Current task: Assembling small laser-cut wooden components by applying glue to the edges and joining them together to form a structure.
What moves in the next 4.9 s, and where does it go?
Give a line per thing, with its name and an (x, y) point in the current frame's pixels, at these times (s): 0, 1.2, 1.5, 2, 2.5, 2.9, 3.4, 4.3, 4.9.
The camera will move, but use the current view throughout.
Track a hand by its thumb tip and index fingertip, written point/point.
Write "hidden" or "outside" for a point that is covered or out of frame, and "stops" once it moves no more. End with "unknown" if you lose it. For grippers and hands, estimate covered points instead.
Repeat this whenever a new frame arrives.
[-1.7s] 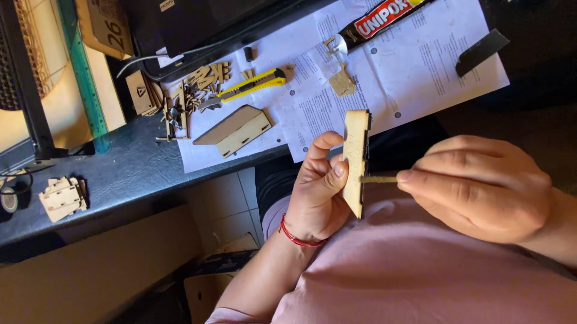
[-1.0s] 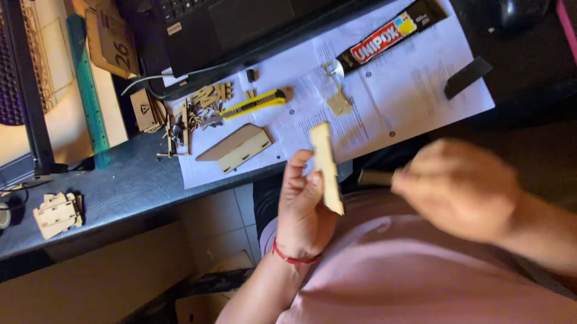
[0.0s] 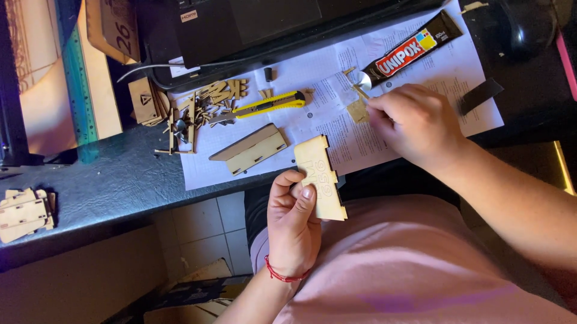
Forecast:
thin wooden applicator stick: (362, 94) (361, 96) (361, 90) (361, 83) (360, 77) (360, 76) (360, 75) (366, 109) (371, 141)
right hand: (373, 103)/(373, 106) (373, 108)/(372, 108) (373, 100)/(371, 101) (387, 34)/(385, 35) (358, 60)/(364, 63) (357, 60)/(366, 62) (359, 56)/(366, 61) (337, 73)/(352, 69) (398, 113)/(395, 126)

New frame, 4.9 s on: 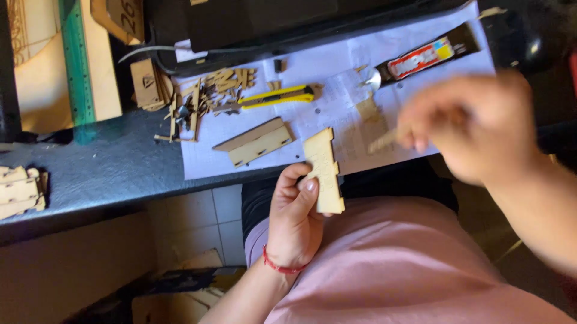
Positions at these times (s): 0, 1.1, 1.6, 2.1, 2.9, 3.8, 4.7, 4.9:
engraved wooden panel with tabs: (325, 171) (345, 184) (350, 185) (358, 192) (368, 200) (373, 206) stops
thin wooden applicator stick: (384, 140) (375, 212) (374, 198) (383, 208) (412, 230) (418, 228) (425, 221) (435, 208)
left hand: (314, 184)/(308, 172) (337, 191)/(329, 175) (343, 191)/(337, 174) (353, 196)/(349, 172) (363, 202)/(358, 174) (370, 206)/(369, 177) stops
right hand: (417, 113)/(410, 127) (392, 206)/(404, 205) (391, 200)/(401, 210) (402, 213)/(409, 209) (434, 238)/(425, 216) (439, 236)/(433, 221) (455, 244)/(446, 222) (466, 243)/(457, 217)

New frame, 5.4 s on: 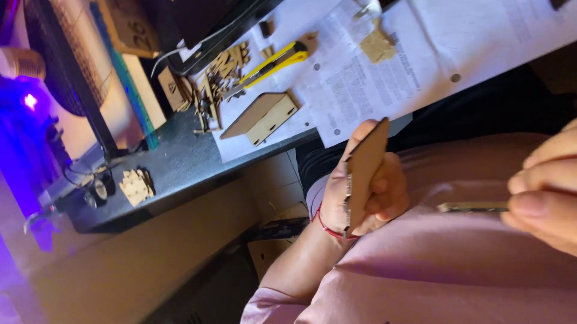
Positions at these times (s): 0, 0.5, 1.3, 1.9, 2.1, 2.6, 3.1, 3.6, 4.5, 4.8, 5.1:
engraved wooden panel with tabs: (363, 174) (368, 170) (265, 185) (231, 179) (223, 160) (252, 141) (254, 138) (252, 139) (257, 138) stops
thin wooden applicator stick: (475, 208) (487, 190) (432, 45) (440, 40) (443, 38) (450, 34) stops
left hand: (360, 181)/(368, 131) (359, 172)/(375, 125) (259, 200)/(236, 168) (221, 188)/(208, 178) (211, 175)/(201, 165) (231, 156)/(227, 152) (233, 152)/(230, 146) (235, 153)/(230, 145) (241, 151)/(238, 144) (246, 150)/(240, 142) (245, 149)/(241, 142)
right hand: (505, 204)/(518, 188) (521, 186)/(522, 182) (448, 45)/(456, 43) (272, 168)/(243, 137) (253, 140)/(235, 140) (280, 114)/(263, 119) (277, 117)/(263, 117) (276, 115)/(260, 116) (286, 111)/(264, 119) (281, 114)/(263, 123) (279, 117)/(263, 123)

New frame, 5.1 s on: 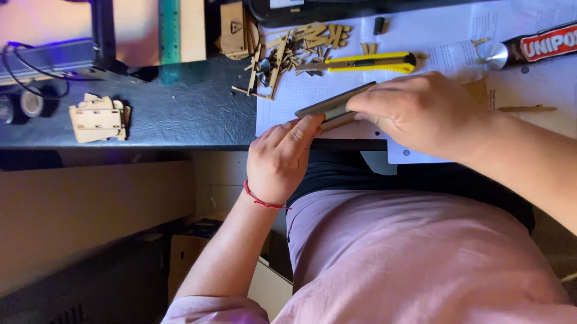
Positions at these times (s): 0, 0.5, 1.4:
engraved wooden panel with tabs: (335, 121) (343, 118) (325, 96)
slotted wooden base with upright panel: (334, 105) (336, 102) (336, 124)
left hand: (310, 127)/(319, 117) (313, 126)/(317, 115) (282, 101)/(284, 82)
right hand: (366, 110)/(351, 109) (394, 94)/(384, 79) (388, 134)/(389, 48)

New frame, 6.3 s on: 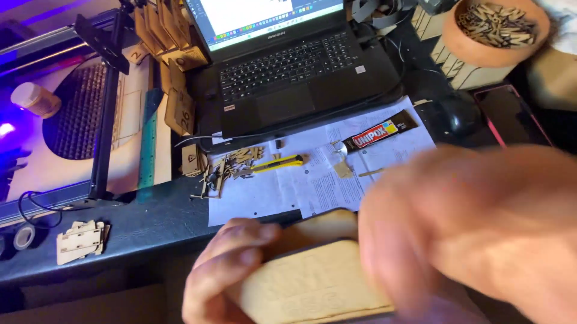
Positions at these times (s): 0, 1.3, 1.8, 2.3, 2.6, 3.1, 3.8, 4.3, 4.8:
engraved wooden panel with tabs: (311, 283) (290, 262) (294, 247) (281, 228) (281, 226) (276, 226) (268, 222) (283, 269) (273, 248)
slotted wooden base with upright panel: (311, 229) (292, 217) (296, 201) (284, 188) (270, 196) (266, 199) (260, 197) (269, 250) (262, 239)
left hand: outside/(259, 257) (236, 304)/(250, 243) (310, 287)/(258, 223) (292, 269)/(247, 210) (287, 263)/(247, 205) (281, 260)/(246, 206) (274, 254)/(240, 205) (226, 244)/(276, 218) (256, 266)/(289, 215)

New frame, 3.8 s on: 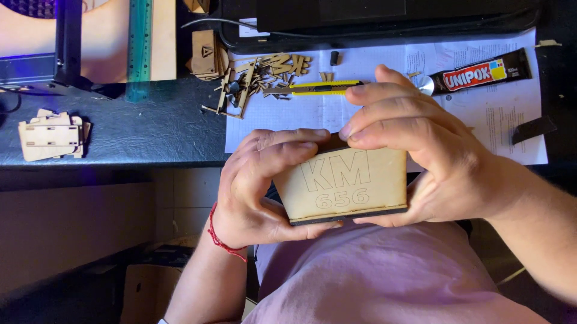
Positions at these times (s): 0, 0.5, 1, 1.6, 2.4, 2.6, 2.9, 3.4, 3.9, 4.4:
engraved wooden panel with tabs: (341, 183) (338, 239) (323, 207) (292, 165) (296, 182) (307, 181) (323, 191) (324, 201) stops
thin wooden applicator stick: (459, 128) (459, 128) (459, 128) (459, 128) (451, 127) (457, 130) (474, 137) (347, 140) (353, 147) (358, 172)
slotted wooden base with upright panel: (334, 142) (321, 210) (310, 193) (262, 149) (276, 167) (280, 171) (285, 178) (288, 191) stops
left hand: (341, 227)/(309, 152) (281, 207)/(335, 170) (308, 233)/(341, 165) (289, 194)/(289, 137) (288, 203)/(305, 172) (292, 207)/(321, 157) (304, 217)/(335, 172) (302, 227)/(341, 182) (307, 226)/(343, 182) (309, 226)/(343, 178)
right hand: (348, 227)/(364, 139) (371, 254)/(340, 218) (377, 189)/(346, 190) outside (465, 136)/(465, 133) (464, 133)/(466, 129) (451, 143)/(454, 131) (346, 145)/(349, 147) (347, 143)/(350, 149) (347, 162)/(354, 165)

